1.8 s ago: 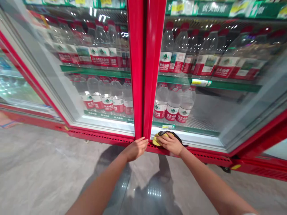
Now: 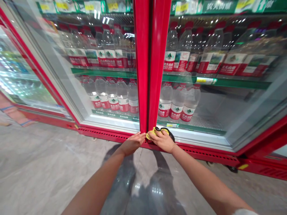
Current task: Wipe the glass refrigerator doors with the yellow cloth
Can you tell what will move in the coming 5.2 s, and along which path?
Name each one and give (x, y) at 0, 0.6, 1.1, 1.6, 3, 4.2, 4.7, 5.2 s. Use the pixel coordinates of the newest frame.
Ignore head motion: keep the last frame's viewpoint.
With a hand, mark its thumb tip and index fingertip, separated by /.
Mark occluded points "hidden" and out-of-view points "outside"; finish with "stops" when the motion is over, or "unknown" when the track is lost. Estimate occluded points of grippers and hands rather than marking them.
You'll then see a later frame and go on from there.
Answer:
yellow cloth with black trim: (158, 134) (158, 135) (169, 136) (171, 136) (202, 138) (230, 143) (231, 145) (233, 136)
left hand: (141, 143)/(147, 140) (141, 144)/(145, 141) (141, 144)/(146, 140) (146, 142)/(151, 140) (170, 140)/(180, 136) (185, 140)/(199, 136) (191, 140)/(206, 136) (193, 141)/(206, 136)
right hand: (153, 139)/(148, 136) (154, 142)/(149, 139) (165, 144)/(160, 142) (165, 141)/(159, 138) (198, 142)/(190, 137) (229, 146)/(235, 137) (238, 147)/(248, 142) unknown

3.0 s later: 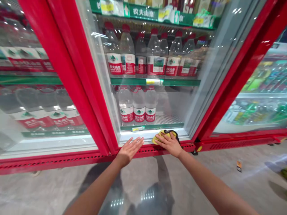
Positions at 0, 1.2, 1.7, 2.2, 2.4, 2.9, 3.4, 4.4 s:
yellow cloth with black trim: (165, 137) (187, 136) (189, 137) (188, 129) (188, 125) (180, 133) (179, 134) (176, 130)
left hand: (135, 149)/(144, 142) (150, 144)/(160, 137) (155, 143)/(165, 136) (157, 143)/(166, 135) (159, 143)/(168, 135) (157, 143)/(166, 135) (154, 144)/(163, 136) (145, 143)/(154, 135)
right hand: (162, 143)/(155, 140) (187, 138)/(189, 130) (194, 137)/(199, 131) unknown

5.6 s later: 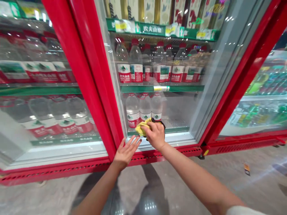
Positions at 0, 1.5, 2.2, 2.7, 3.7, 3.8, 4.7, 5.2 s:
yellow cloth with black trim: (146, 127) (130, 132) (123, 131) (125, 123) (144, 124) (150, 125) (182, 114) (184, 122)
left hand: (133, 150)/(141, 141) (111, 158)/(121, 146) (110, 160)/(120, 149) (110, 157)/(118, 145) (122, 141)/(123, 129) (124, 140)/(126, 128) (145, 136)/(153, 126) (151, 136)/(160, 124)
right hand: (147, 132)/(142, 128) (124, 138)/(120, 136) (121, 138)/(111, 134) (122, 130)/(113, 126) (141, 132)/(133, 129) (146, 133)/(138, 129) (176, 121)/(171, 114) (178, 126)/(174, 119)

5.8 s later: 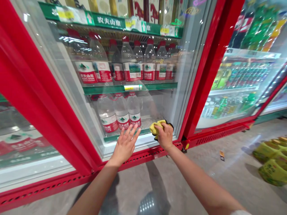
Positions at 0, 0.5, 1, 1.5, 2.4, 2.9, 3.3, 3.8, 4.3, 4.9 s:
yellow cloth with black trim: (160, 128) (168, 127) (173, 120) (184, 116) (181, 122) (182, 116) (178, 117) (165, 120) (152, 123) (149, 122)
left hand: (134, 142)/(141, 130) (143, 141)/(151, 130) (147, 141)/(155, 130) (146, 141)/(155, 131) (147, 142)/(155, 133) (147, 141)/(155, 133) (147, 139)/(155, 130) (142, 134)/(148, 122) (129, 133)/(130, 121) (114, 140)/(117, 128)
right hand: (161, 128)/(156, 124) (170, 130)/(168, 121) (173, 124)/(172, 116) (181, 122)/(186, 110) (182, 120)/(192, 114) (182, 114)/(191, 107) (176, 120)/(175, 108) (164, 124)/(158, 115) (150, 129)/(142, 123) (143, 127)/(135, 123)

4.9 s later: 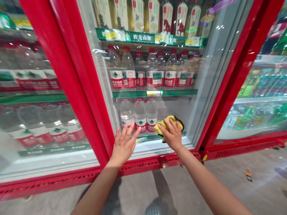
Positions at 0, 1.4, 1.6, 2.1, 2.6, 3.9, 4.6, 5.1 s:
yellow cloth with black trim: (169, 126) (132, 125) (138, 131) (127, 136) (126, 140) (103, 98) (119, 106) (121, 97)
left hand: (135, 140)/(141, 129) (110, 149)/(113, 134) (107, 149)/(110, 135) (104, 150)/(101, 137) (102, 151)/(100, 137) (87, 139)/(75, 125) (92, 136)/(85, 121) (96, 134)/(91, 120)
right hand: (162, 130)/(156, 125) (127, 131)/(118, 125) (130, 136)/(121, 135) (118, 142)/(109, 139) (119, 148)/(112, 147) (102, 110)/(87, 104) (116, 118)/(103, 113) (117, 114)/(104, 108)

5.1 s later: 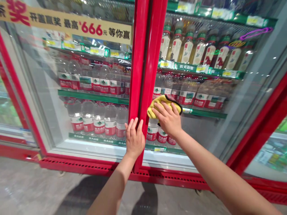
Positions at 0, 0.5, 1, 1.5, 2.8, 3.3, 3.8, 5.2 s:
yellow cloth with black trim: (164, 107) (181, 119) (191, 126) (205, 130) (241, 128) (244, 125) (235, 120) (205, 125)
left hand: (140, 132)/(143, 120) (148, 132)/(150, 120) (155, 135)/(160, 123) (166, 137)/(170, 125) (186, 145)/(196, 136) (187, 144)/(198, 135) (186, 143)/(196, 134) (166, 133)/(173, 121)
right hand: (158, 120)/(151, 113) (171, 129)/(169, 119) (182, 133)/(180, 123) (194, 135)/(195, 124) (231, 131)/(245, 124) (236, 128)/(252, 123) (222, 120)/(238, 113) (193, 129)/(198, 117)

